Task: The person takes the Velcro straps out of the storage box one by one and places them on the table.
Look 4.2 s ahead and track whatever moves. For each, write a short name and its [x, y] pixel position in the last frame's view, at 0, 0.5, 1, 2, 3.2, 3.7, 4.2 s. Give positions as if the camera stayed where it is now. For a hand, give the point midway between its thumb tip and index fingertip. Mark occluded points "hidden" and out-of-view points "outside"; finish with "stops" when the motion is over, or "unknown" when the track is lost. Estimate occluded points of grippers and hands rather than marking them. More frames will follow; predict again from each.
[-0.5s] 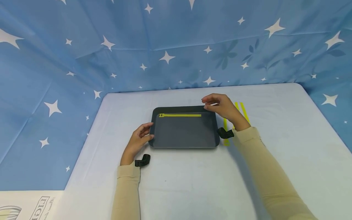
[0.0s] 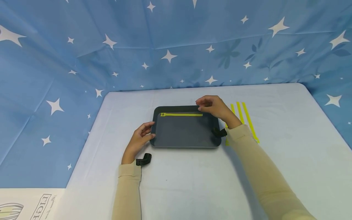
yellow Velcro strap: [181, 115] [181, 115] [181, 115] [181, 117] [191, 107] [199, 104] [210, 106]
right hand: [201, 106] [194, 108] [188, 110] [186, 116] [193, 104] [202, 104] [214, 104]

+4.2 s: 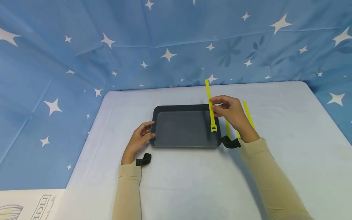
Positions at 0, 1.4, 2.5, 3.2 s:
yellow Velcro strap: [211, 105] [240, 112] [257, 118] [261, 120]
right hand: [214, 104] [243, 113] [260, 117] [264, 118]

